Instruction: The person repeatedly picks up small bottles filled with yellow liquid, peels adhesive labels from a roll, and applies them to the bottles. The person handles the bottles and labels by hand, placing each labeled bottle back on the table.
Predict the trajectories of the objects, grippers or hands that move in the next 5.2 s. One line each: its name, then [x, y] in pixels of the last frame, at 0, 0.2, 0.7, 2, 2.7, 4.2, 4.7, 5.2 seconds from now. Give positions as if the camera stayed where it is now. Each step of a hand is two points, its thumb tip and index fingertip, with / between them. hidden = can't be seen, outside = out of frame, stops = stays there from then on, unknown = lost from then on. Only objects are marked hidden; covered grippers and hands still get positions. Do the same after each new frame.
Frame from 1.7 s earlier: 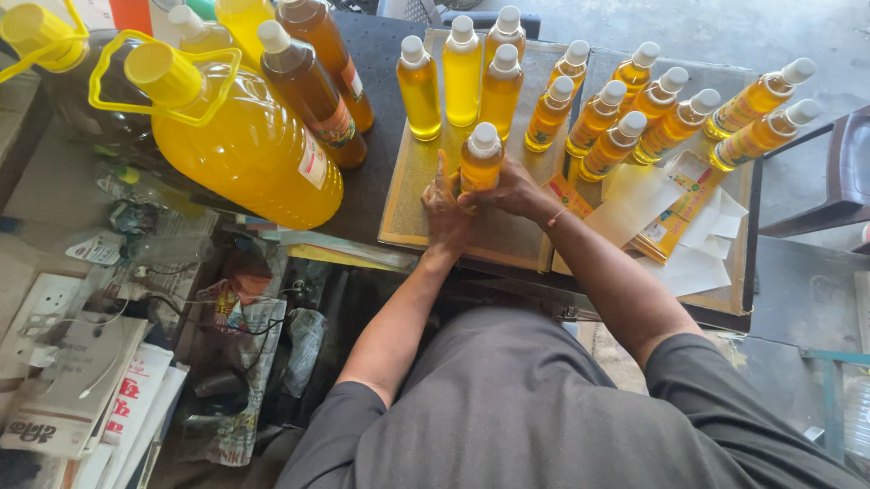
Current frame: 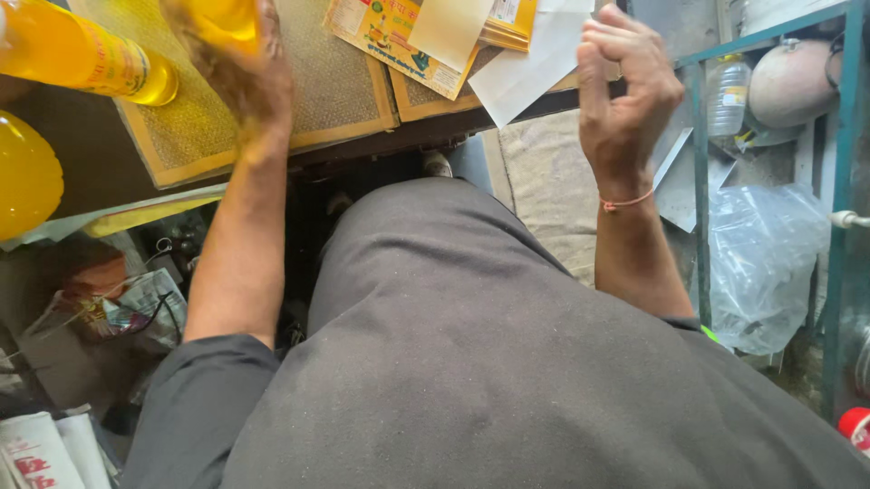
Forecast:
small bottle of yellow oil: [228, 22] [209, 63] stops
yellow printed label: [394, 41] [394, 41] [388, 54] [391, 49] [372, 48] [389, 63] [432, 126] [415, 91]
white label backing sheet: [453, 27] [453, 27] [421, 20] hidden hidden hidden hidden hidden
left hand: [263, 24]/outside [299, 57]/[197, 45] [447, 140]/[422, 107] [437, 107]/[429, 108] [411, 91]/[405, 93] [380, 93]/[372, 69] [378, 142]/[374, 123] [374, 136]/[373, 120]
right hand: [584, 53]/[597, 36] [510, 71]/[528, 72] outside [621, 54]/[645, 57] [441, 111]/[438, 88] [433, 138]/[481, 52] [409, 188]/[398, 100] [393, 187]/[407, 68]

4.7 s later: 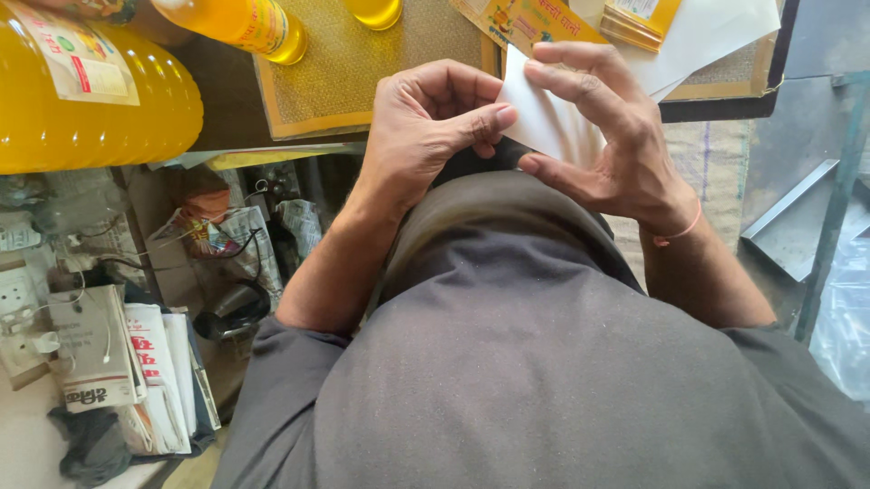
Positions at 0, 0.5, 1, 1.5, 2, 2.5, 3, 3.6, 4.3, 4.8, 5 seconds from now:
yellow printed label: [546, 115] [541, 76] [530, 83] [491, 74] [493, 91] [492, 65] [498, 84] [530, 61] [488, 77] [483, 72] [481, 70]
white label backing sheet: hidden hidden hidden hidden hidden hidden hidden hidden hidden [525, 117] [528, 98]
left hand: [506, 111]/[504, 94] [502, 104]/[503, 91] [515, 127]/[527, 127] [519, 122]/[524, 120] [518, 116]/[523, 119] [519, 120]/[521, 128] [517, 120]/[514, 134] [524, 122]/[524, 100] [513, 117]/[508, 100] [515, 118]/[511, 94] [513, 118]/[504, 98]
right hand: [520, 163]/[535, 72] [508, 157]/[555, 40] [577, 46]/[580, 18] [545, 66]/[521, 72] [539, 118]/[546, 105] [549, 110]/[550, 104] [551, 101]/[549, 92] [552, 93]/[547, 76] [531, 118]/[522, 84] [532, 94]/[525, 94] [542, 80]/[539, 93]

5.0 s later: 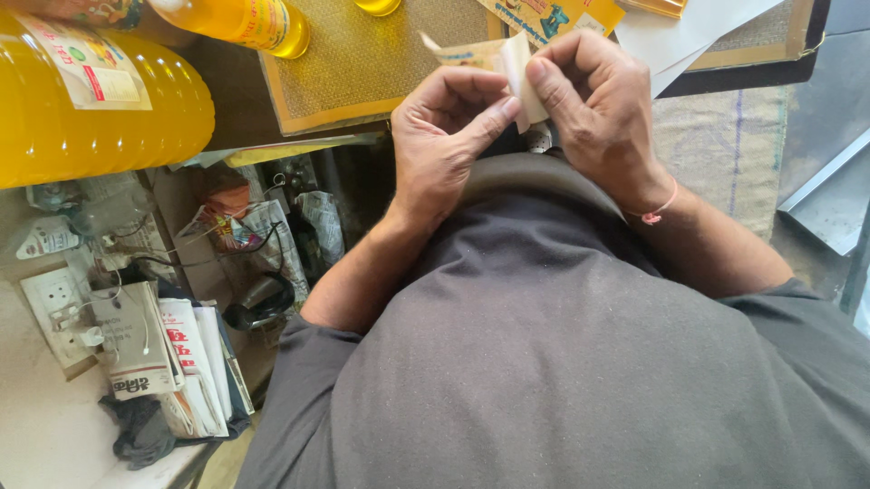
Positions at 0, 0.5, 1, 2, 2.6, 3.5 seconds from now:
yellow printed label: [473, 57] [319, 105] [325, 160] [356, 130] [370, 176] [450, 158]
white label backing sheet: [525, 84] [695, 75] [686, 59] hidden hidden hidden
left hand: [510, 106]/[500, 85] [281, 183]/[250, 176] [309, 192]/[279, 179] [285, 196]/[288, 144] [270, 228]/[306, 181] [343, 167]/[336, 154]
right hand: [538, 64]/[537, 77] [780, 42]/[777, 46] [758, 25]/[759, 37] unknown

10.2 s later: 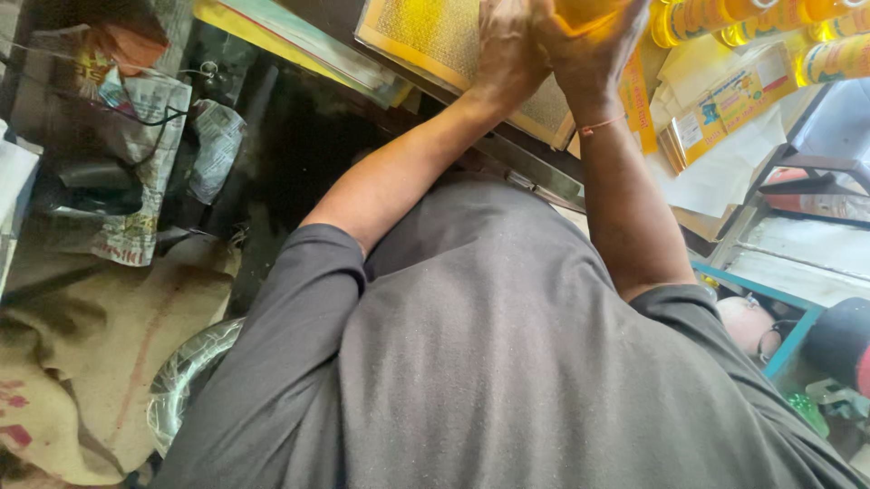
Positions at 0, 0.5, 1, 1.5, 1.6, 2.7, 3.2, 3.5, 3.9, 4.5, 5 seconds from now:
small bottle of yellow oil: [587, 14] [572, 51] [546, 62] [586, 37] stops
yellow printed label: [638, 102] [638, 102] [638, 102] [638, 102] [638, 102] [654, 124] [621, 175] [623, 195] [614, 159] [621, 161] [626, 127]
left hand: [558, 25]/outside [590, 105]/[530, 14] [559, 53]/outside [451, 152]/[454, 146] [446, 190]/[454, 166] [606, 127]/[609, 130] [623, 170]/[624, 164] [631, 174]/[639, 156] [631, 165]/[639, 151] [626, 138]/[637, 126] [630, 167]/[621, 175]
right hand: [542, 3]/outside [699, 257]/[620, 249] [649, 273]/[671, 277] [697, 139]/[725, 128] [660, 142]/[717, 103] [684, 152]/[691, 171] [596, 197]/[664, 123] [605, 213]/[655, 130] [627, 178]/[654, 133] [670, 149]/[681, 117] [688, 131]/[689, 105]

